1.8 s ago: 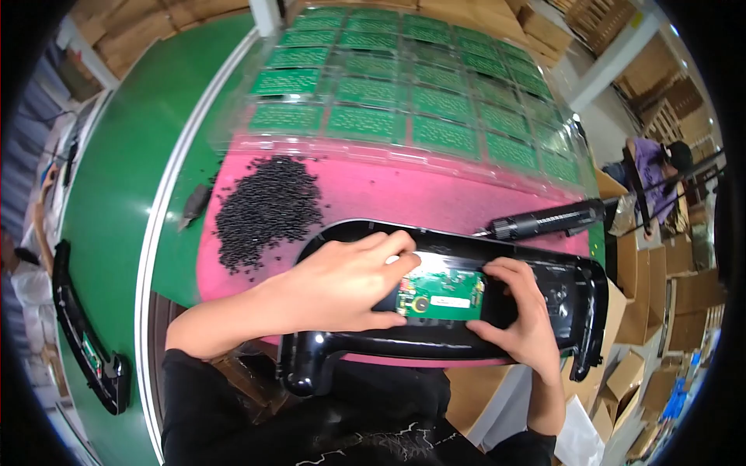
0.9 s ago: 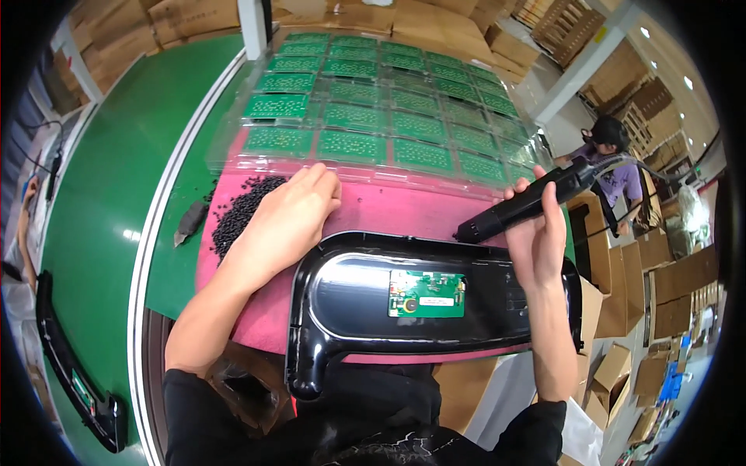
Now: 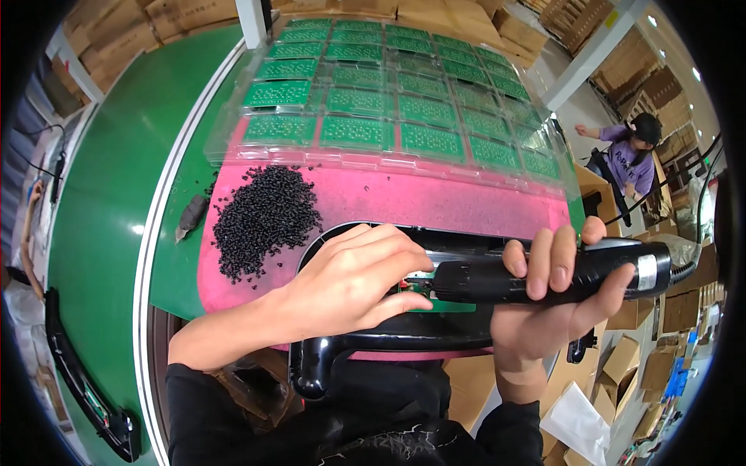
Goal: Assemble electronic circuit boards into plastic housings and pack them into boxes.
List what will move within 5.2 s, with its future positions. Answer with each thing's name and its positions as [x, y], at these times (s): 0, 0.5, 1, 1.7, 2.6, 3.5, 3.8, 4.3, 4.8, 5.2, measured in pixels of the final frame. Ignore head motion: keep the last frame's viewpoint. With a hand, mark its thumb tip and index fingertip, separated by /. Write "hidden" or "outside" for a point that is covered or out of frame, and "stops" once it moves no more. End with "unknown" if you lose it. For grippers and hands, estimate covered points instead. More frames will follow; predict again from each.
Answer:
black electric screwdriver: [550, 275] [574, 300] [569, 268] [577, 295] [562, 325] [526, 252] [530, 258] [570, 255] [568, 251] [565, 310]
left hand: [422, 290]/[422, 268] [411, 269]/[411, 259] [404, 309]/[409, 294] [407, 297]/[415, 286] [414, 294]/[417, 278] [384, 270]/[395, 260] [399, 270]/[393, 266] [400, 278]/[398, 270] [407, 280]/[397, 270] [411, 296]/[412, 284]
right hand: [638, 268]/[594, 229] [649, 322]/[608, 252] [592, 262]/[566, 231] [647, 321]/[610, 265] [630, 391]/[613, 302] [505, 270]/[479, 221] [541, 274]/[499, 224] [604, 250]/[566, 223] [596, 275]/[542, 232] [603, 365]/[576, 287]

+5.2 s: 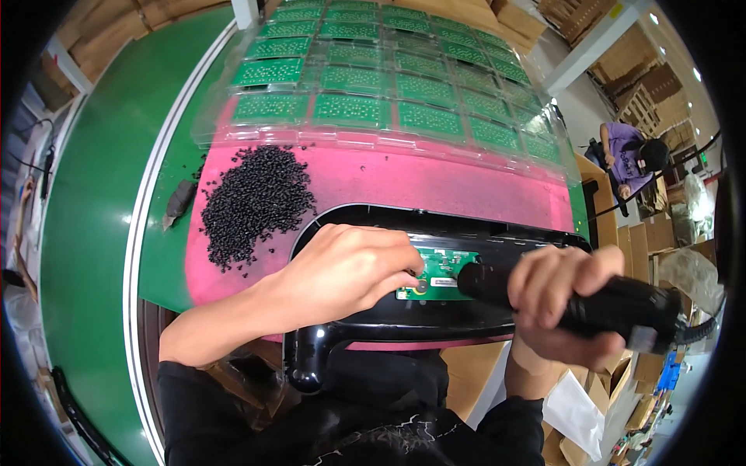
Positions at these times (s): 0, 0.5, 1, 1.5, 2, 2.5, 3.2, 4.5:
black electric screwdriver: [569, 299] [563, 310] [526, 297] [515, 314] [572, 335] [581, 283] [551, 261] [548, 187]
left hand: [408, 284]/[409, 270] [410, 289]/[411, 276] [414, 253]/[397, 248] [405, 272]/[399, 259] [410, 300]/[417, 285] outside unknown
right hand: [613, 359]/[585, 276] [627, 382]/[593, 288] [540, 375]/[507, 277] [502, 410]/[472, 305] [629, 422]/[617, 322] [608, 304]/[569, 257] [562, 307]/[536, 243] [449, 362]/[450, 367]

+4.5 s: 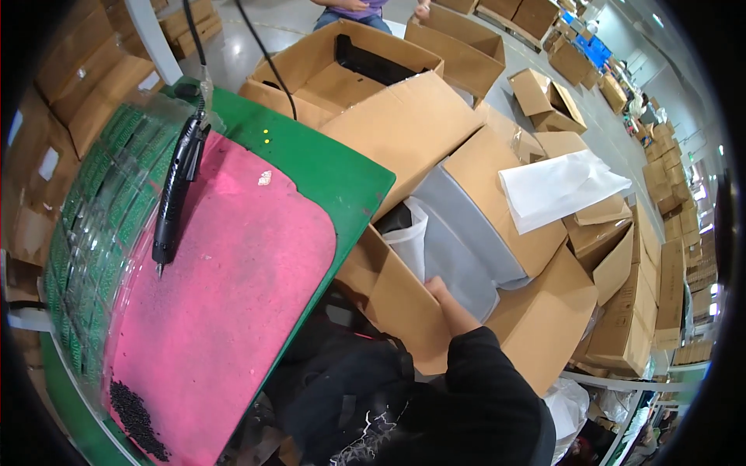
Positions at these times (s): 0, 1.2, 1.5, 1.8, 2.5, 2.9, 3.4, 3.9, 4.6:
black plastic housing: hidden [435, 251] [437, 252] [477, 231] [235, 349] [206, 356] stops
green circuit board: hidden hidden hidden hidden hidden hidden hidden [35, 297] [210, 434]
left hand: outside outside [143, 465]/[146, 455] [271, 430]/[270, 426] [155, 411]/[139, 392] [162, 373]/[142, 353] [157, 357]/[150, 356] [124, 356]/[106, 347] [228, 450]/[231, 414]
right hand: [411, 288]/[420, 285] [390, 279]/[391, 286] [432, 271]/[428, 280] [489, 234]/[497, 243] [331, 341]/[261, 306] [247, 355]/[200, 322] [85, 289]/[73, 269] [64, 297]/[44, 274] [235, 410]/[197, 400]

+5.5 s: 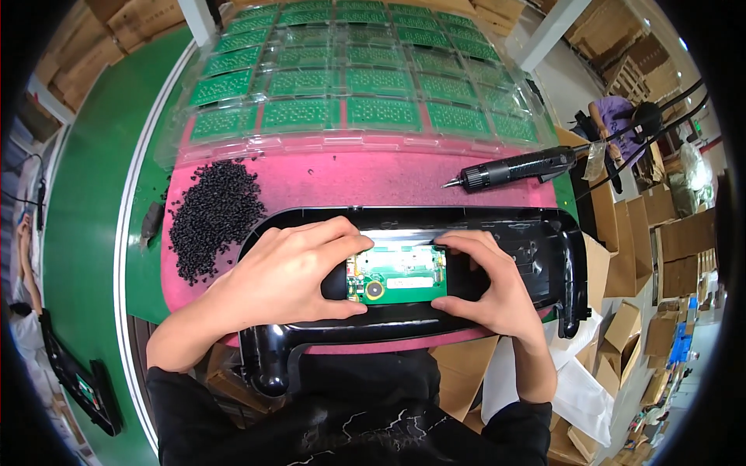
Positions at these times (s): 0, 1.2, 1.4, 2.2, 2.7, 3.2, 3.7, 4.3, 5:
black electric screwdriver: [516, 168] [516, 168] [516, 168] [519, 159] [528, 153] [532, 250] [543, 319] [537, 325] [543, 230]
left hand: [354, 305]/[368, 244] [361, 300]/[365, 242] [363, 300]/[364, 245] [263, 211]/[269, 198] [281, 187]/[278, 180] [360, 262]/[372, 253] [365, 268]/[377, 255] [368, 273]/[382, 263] [321, 282]/[368, 265]
right hand: [440, 304]/[444, 242] [444, 297]/[445, 240] [445, 296]/[445, 237] [542, 131]/[556, 117] [553, 125]/[536, 110] [631, 247]/[581, 166] [640, 392]/[619, 300] [624, 415]/[605, 304] [583, 234]/[526, 193]

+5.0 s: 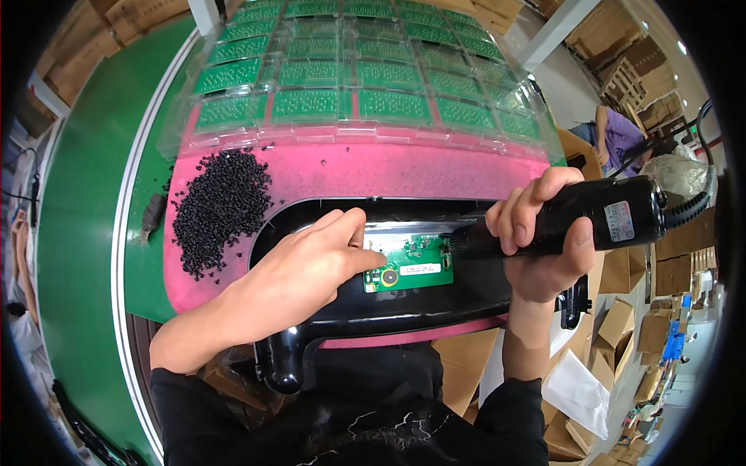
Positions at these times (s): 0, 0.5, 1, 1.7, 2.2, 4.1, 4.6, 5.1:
black electric screwdriver: [557, 221] [551, 214] [560, 306] [552, 296] [553, 287] [565, 255] [541, 258] [528, 252]
left hand: [334, 274]/[382, 257] [332, 267]/[375, 253] [384, 268]/[389, 253] [380, 255]/[381, 241] [380, 257]/[382, 240] [384, 277]/[407, 246] [371, 228]/[362, 226] [374, 242]/[365, 226]
right hand: [595, 224]/[541, 187] [564, 221]/[513, 178] [638, 400]/[625, 297] [612, 409]/[593, 279] [621, 396]/[592, 275] [663, 306]/[599, 233] [570, 323]/[490, 243] [461, 357]/[423, 251]

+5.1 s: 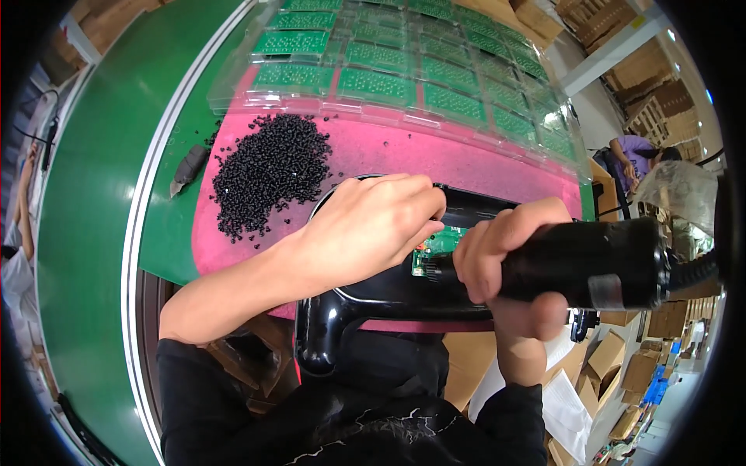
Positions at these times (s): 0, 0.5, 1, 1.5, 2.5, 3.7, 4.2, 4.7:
black electric screwdriver: [548, 266] [552, 279] [595, 303] [597, 268] [573, 195] [576, 189] stops
white foam wrapping bag: hidden hidden hidden hidden hidden [490, 369] [519, 357] [550, 464]
left hand: [432, 228]/[426, 212] [420, 245]/[418, 232] [440, 282]/[448, 253] [409, 279]/[437, 230] [398, 199]/[407, 172] unknown
right hand: [562, 319]/[504, 237] [585, 346]/[521, 243] [661, 368]/[642, 282] [636, 289]/[589, 237] [614, 204]/[599, 191] [453, 347]/[450, 353] [506, 355]/[510, 353] [547, 451]/[561, 444]

